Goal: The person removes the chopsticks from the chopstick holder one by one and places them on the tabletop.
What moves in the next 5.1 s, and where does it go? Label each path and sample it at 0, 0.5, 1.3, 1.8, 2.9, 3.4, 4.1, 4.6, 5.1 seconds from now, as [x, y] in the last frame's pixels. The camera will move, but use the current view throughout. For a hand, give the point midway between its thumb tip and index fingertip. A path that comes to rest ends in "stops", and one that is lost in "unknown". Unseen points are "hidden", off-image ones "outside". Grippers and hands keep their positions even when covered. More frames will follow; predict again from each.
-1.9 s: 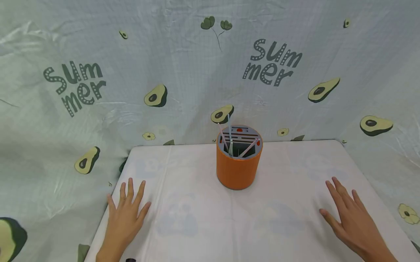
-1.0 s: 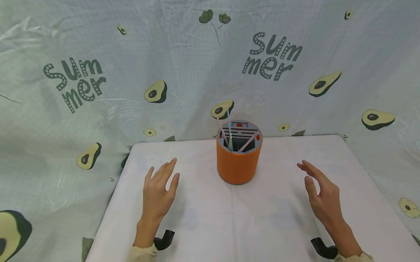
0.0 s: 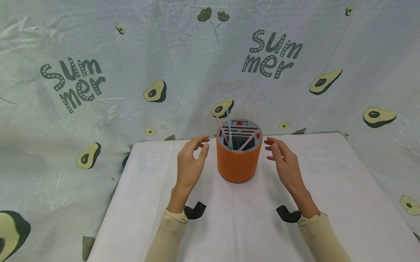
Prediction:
pink chopstick: [224, 134] [224, 134] [225, 133] [215, 123] [186, 136] [184, 170] [185, 187] [185, 193] [186, 195]
left hand: [205, 141] [215, 130] [221, 128] [210, 115] [182, 122] [181, 149] [182, 171] [181, 178] [182, 178]
right hand: [266, 141] [259, 138] stops

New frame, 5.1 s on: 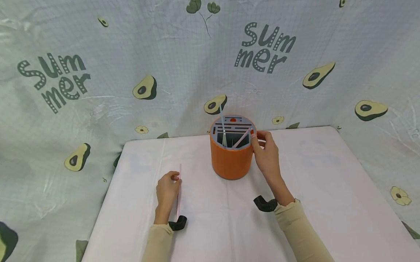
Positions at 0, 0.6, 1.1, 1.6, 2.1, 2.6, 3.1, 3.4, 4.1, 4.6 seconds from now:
green chopstick: [224, 140] [224, 140] [224, 140] [224, 140] [224, 141] [224, 140] [212, 128] [204, 124] [176, 128] [183, 153]
left hand: [176, 177] [177, 174] [193, 152] [212, 140] [222, 141] [222, 137] [208, 121] [197, 116] [171, 116] [179, 137]

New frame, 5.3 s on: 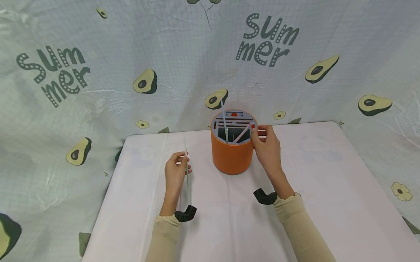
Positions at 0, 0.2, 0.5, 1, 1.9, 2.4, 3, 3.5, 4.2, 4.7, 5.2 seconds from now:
green chopstick: [188, 172] [188, 175] [189, 181] [188, 189] stops
left hand: [184, 155] [185, 159] [185, 165] [186, 171] [188, 172] [187, 168] [196, 140] [207, 128] [223, 123] [224, 124] [219, 117]

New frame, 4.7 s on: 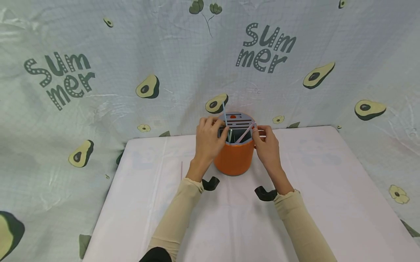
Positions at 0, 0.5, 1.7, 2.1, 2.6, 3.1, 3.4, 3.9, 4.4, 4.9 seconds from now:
blue chopstick: [226, 124] [223, 120] [205, 122] [199, 135] [202, 157] [203, 175] [201, 186] [200, 194] stops
left hand: [224, 127] [220, 120] [204, 122] [196, 132] [199, 147] [201, 163] [198, 173] [198, 181] stops

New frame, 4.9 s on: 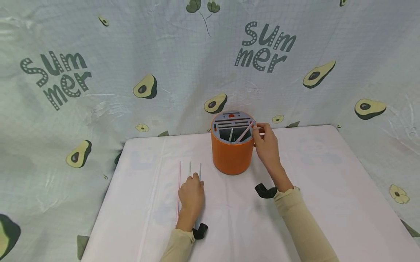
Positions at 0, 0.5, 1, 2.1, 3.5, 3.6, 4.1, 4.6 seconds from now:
green chopstick: [231, 135] [231, 135] [231, 135] [234, 131] [198, 125] [195, 128] [184, 149] [174, 164]
left hand: [197, 181] [199, 161] [216, 143] [231, 133] [199, 121] [195, 123] [180, 134] [169, 146]

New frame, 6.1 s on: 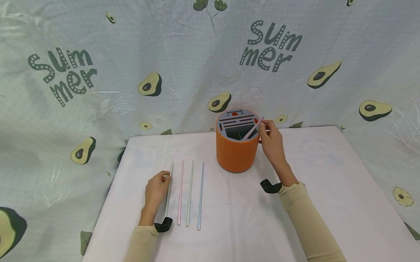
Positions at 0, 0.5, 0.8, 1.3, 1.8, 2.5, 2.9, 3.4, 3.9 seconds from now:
left hand: [168, 175] [171, 175] [171, 176] [174, 167] [197, 149] [238, 134] [248, 135] stops

